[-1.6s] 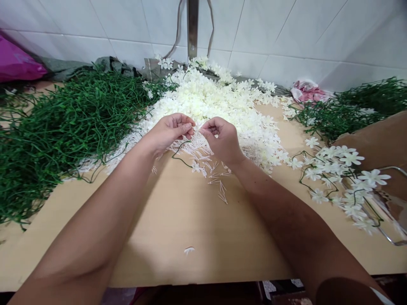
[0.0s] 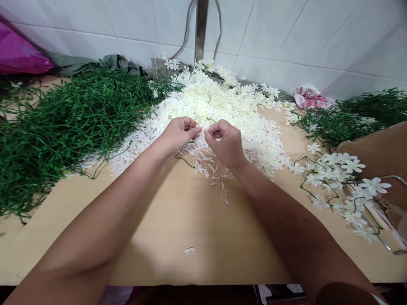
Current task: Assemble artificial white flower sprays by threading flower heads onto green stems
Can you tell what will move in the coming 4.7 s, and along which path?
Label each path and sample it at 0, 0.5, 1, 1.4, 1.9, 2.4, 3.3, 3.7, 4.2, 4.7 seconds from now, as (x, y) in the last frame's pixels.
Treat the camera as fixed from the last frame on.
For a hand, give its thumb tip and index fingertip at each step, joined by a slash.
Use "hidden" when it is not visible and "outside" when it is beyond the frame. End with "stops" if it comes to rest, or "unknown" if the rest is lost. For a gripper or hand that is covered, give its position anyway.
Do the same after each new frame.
small white flower head: (203, 128) (204, 130) (204, 133) (207, 128) (207, 127) (208, 125) (205, 131) (208, 131) (210, 130) (204, 138)
left hand: (200, 130)/(199, 133) (202, 132)/(199, 135) (203, 134)/(201, 134) (204, 127)/(202, 131) (206, 130)/(203, 128) (212, 127)/(204, 127) (203, 136)/(206, 130) (205, 131)/(206, 129) (196, 140)/(195, 140) (191, 137)/(193, 137)

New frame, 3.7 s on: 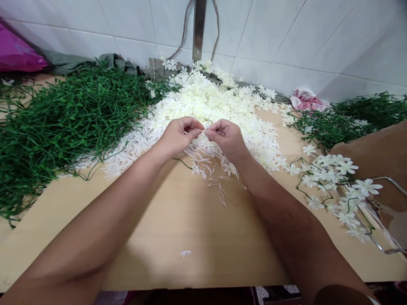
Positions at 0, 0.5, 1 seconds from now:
left hand: (203, 133)/(203, 131) (193, 141)/(192, 141) (188, 138)/(190, 138)

